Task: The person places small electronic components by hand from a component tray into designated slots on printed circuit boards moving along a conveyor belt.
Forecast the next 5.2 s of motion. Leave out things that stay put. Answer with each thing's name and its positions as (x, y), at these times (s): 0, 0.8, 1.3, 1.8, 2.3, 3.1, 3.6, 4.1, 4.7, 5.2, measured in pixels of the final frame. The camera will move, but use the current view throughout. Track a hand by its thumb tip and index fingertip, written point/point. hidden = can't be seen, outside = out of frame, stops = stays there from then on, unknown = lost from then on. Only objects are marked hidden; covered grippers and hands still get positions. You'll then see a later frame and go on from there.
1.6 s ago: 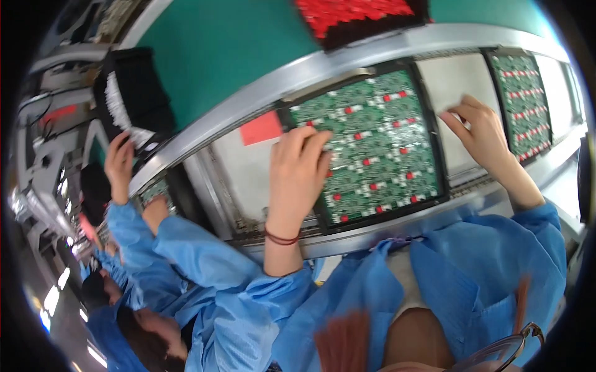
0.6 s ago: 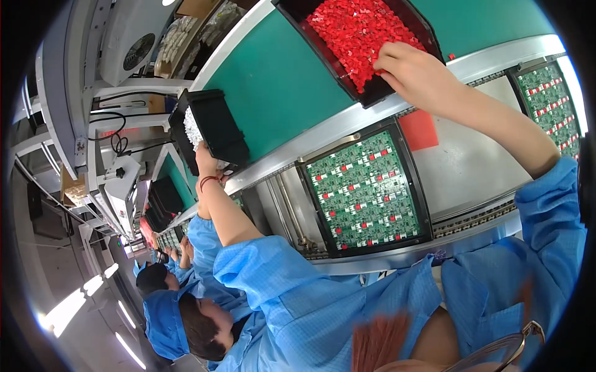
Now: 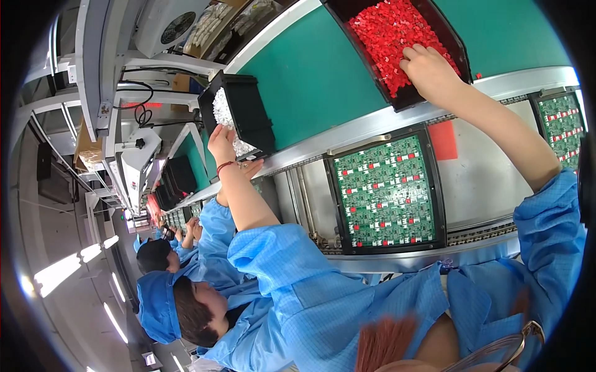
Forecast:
bunch of small white connectors: hidden (223, 133) (296, 169) (317, 166) (327, 157) (344, 241) (349, 245) (344, 243) (338, 241) (339, 226)
small red connector: hidden (412, 104) (425, 168) (423, 200) stops
left hand: (221, 126)/(221, 124) (215, 131)/(218, 122) (282, 159)/(287, 153) (310, 154)/(316, 146) (318, 159)/(323, 150) (356, 209)/(355, 207) (348, 253)/(345, 244) (347, 250)/(346, 247) (332, 240)/(332, 240) (331, 225)/(334, 219)
right hand: (417, 73)/(409, 67) (413, 111)/(405, 101) (428, 175)/(424, 166) (428, 204)/(425, 197) (428, 204)/(426, 197) (425, 203)/(424, 199) (425, 202)/(425, 198) (425, 204)/(425, 200) (441, 195)/(445, 188) (442, 208)/(458, 205)

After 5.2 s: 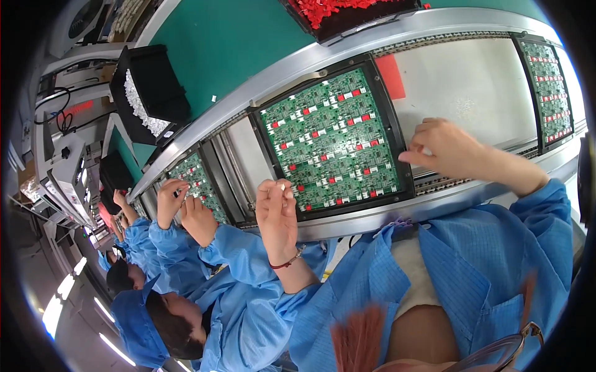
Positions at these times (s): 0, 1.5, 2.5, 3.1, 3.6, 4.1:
bunch of small white connectors: (283, 189) (304, 163) (304, 161) (305, 162) (305, 161) hidden
small red connector: hidden hidden (353, 64) (374, 130) (375, 155) (375, 160)
left hand: (273, 189)/(276, 180) (302, 167)/(299, 162) stops
right hand: (407, 153)/(425, 148) outside (362, 64)/(371, 57) (384, 135)/(380, 129) (393, 170)/(379, 159) (391, 174)/(380, 162)

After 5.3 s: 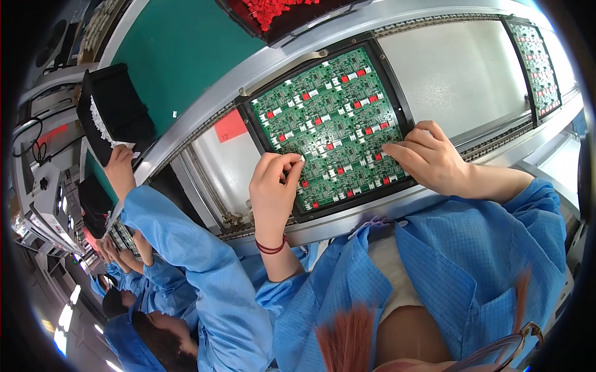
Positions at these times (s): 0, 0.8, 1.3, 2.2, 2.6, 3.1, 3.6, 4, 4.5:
bunch of small white connectors: (302, 158) (305, 153) (266, 177) (288, 175) (283, 189) (279, 181) (283, 188) (286, 178) (295, 186)
small red connector: hidden hidden hidden hidden hidden hidden hidden (328, 2) (406, 180)
left hand: (301, 162)/(298, 157) (302, 160)/(300, 156) (276, 179)/(267, 159) (272, 172)/(279, 155) (264, 179)/(279, 175) (272, 183)/(271, 165) (274, 184)/(275, 172) (283, 183)/(280, 168) (296, 187)/(290, 179)
right hand: (401, 160)/(390, 145) (422, 117)/(430, 115) (417, 131)/(428, 132) outside outside outside outside (341, 12)/(338, 6) (415, 185)/(407, 179)

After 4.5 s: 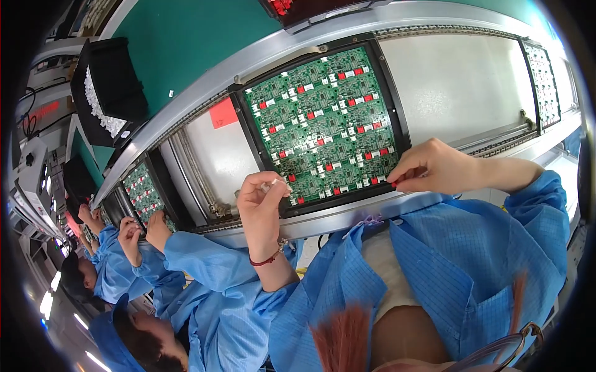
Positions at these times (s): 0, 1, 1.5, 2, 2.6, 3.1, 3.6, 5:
bunch of small white connectors: (278, 185) (287, 198) (309, 198) (308, 199) (266, 111) (250, 111) (254, 110) (265, 149)
small red connector: hidden hidden hidden hidden hidden hidden (269, 10) (352, 160)
left hand: (279, 186)/(274, 177) (290, 202)/(287, 194) (305, 203)/(302, 198) (305, 204)/(304, 202) (234, 118)/(243, 110) (225, 124)/(235, 109) (222, 122)/(233, 112) (262, 151)/(262, 140)
right hand: (403, 189)/(394, 183) (397, 187)/(394, 179) (362, 77)/(353, 65) outside outside outside (298, 12)/(286, 7) (358, 168)/(350, 160)

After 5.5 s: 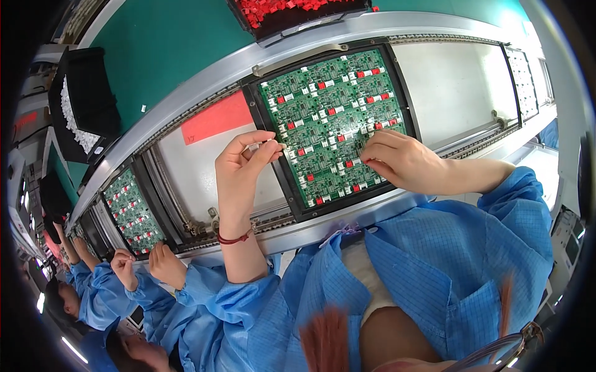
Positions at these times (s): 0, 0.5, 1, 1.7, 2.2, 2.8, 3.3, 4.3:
bunch of small white connectors: (282, 147) (292, 156) (315, 178) hidden hidden hidden hidden hidden
left hand: (269, 143)/(270, 132) (288, 161)/(288, 149) (314, 184)/(304, 161) (318, 181)/(316, 166) (278, 180)/(282, 169) (294, 144)/(288, 137) (276, 142)/(273, 131) (260, 103)/(253, 74)
right hand: (370, 166)/(365, 159) (368, 168)/(363, 161) (372, 171)/(364, 164) (429, 109)/(437, 104) (415, 123)/(426, 128) (352, 8)/(348, 3) outside outside

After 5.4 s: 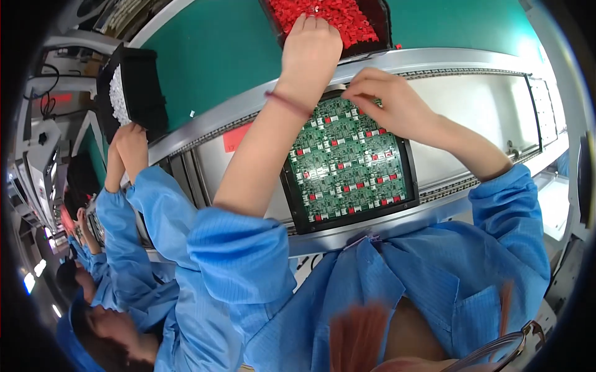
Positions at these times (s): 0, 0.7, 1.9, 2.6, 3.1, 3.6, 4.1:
left hand: (331, 41)/(329, 35) (320, 37)/(326, 22) (340, 138)/(344, 131) (348, 142)/(353, 127) (348, 145)/(352, 133) (253, 156)/(256, 142) (251, 163)/(250, 156)
right hand: (356, 99)/(349, 94) (352, 122)/(335, 105) (306, 41)/(307, 40) (286, 36)/(294, 27) (274, 24)/(288, 23) (300, 41)/(300, 41) (292, 52)/(298, 43)

